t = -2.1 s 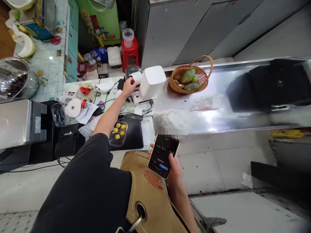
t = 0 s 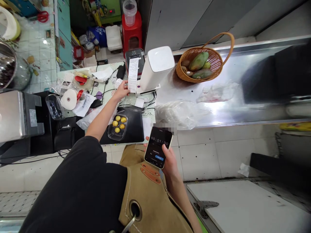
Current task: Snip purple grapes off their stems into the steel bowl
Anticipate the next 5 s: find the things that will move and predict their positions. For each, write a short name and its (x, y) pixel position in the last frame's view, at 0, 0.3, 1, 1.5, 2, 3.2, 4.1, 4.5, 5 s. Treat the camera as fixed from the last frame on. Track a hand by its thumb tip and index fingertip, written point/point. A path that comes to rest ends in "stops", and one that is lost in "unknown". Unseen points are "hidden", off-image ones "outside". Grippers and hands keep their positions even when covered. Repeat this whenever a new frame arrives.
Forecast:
smartphone in a white case: (158, 146) (158, 146) (159, 151) (158, 155) (155, 163) outside outside outside outside
left hand: (131, 92)/(130, 83) (130, 93)/(130, 83) (131, 93)/(132, 83) (131, 93)/(134, 88) (132, 102)/(132, 100) outside/(37, 226) outside outside outside
right hand: (162, 143)/(152, 138) (161, 143)/(152, 138) (162, 148)/(153, 141) (161, 152)/(152, 145) (164, 159)/(147, 151) outside outside outside outside

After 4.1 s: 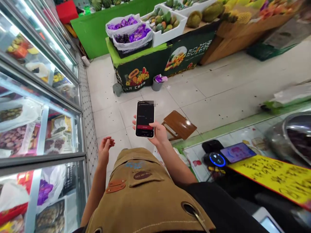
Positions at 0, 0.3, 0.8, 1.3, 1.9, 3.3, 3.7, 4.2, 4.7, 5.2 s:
smartphone in a white case: (145, 119) (165, 72) (205, 49) (265, 27) outside outside outside outside outside outside
left hand: (108, 139)/(109, 139) (134, 92)/(133, 97) (183, 49)/(180, 55) (224, 37)/(215, 46) outside outside outside outside outside outside
right hand: (147, 125)/(141, 112) (166, 76)/(163, 69) (214, 44)/(207, 42) unknown

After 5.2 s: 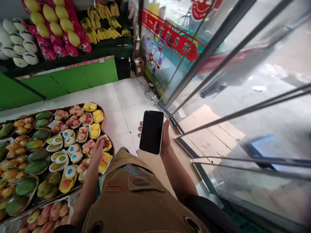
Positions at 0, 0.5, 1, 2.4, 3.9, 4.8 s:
smartphone in a white case: (152, 132) (138, 85) (129, 63) hidden hidden hidden
left hand: (105, 139)/(106, 139) (115, 74)/(117, 80) (113, 53)/(115, 59) (105, 33)/(105, 35) (104, 32)/(104, 37) (95, 29)/(98, 33)
right hand: (169, 118)/(144, 120) (136, 83)/(134, 86) (127, 64)/(127, 65) (112, 23)/(113, 28) (122, 18)/(121, 19) (108, 36)/(109, 37)

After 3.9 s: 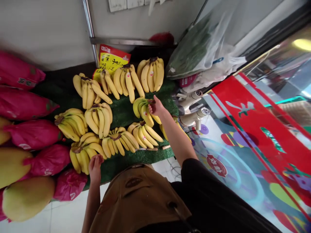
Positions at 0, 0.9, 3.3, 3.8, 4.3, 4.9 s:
left hand: (99, 155)/(100, 156) (72, 154)/(83, 156) outside unknown
right hand: (153, 95)/(150, 103) (111, 157)/(113, 163) unknown

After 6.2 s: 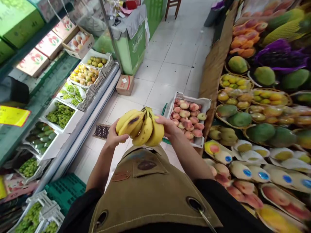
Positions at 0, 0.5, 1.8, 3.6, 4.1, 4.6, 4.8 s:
large bunch of yellow bananas: (141, 127) (168, 56) outside outside outside outside outside
left hand: (129, 137)/(128, 120) (157, 46)/(159, 47) outside outside outside outside outside
right hand: (155, 120)/(146, 120) (176, 39)/(171, 45) outside outside outside outside outside

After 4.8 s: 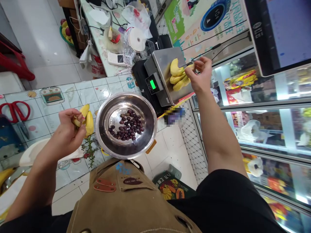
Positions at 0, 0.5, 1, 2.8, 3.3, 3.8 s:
small cluster of yellow bananas: (85, 120) (107, 124) (146, 138) (170, 164) (165, 138) (136, 120)
left hand: (85, 129)/(83, 116) (101, 120)/(87, 90) (150, 136)/(141, 116) (209, 51)/(198, 56) (168, 92)/(162, 96) (133, 122)/(133, 114)
right hand: (186, 71)/(199, 59) (106, 151)/(108, 114) (161, 126)/(147, 121) (180, 159)/(171, 155) (175, 135)/(170, 130) (174, 103)/(191, 95)

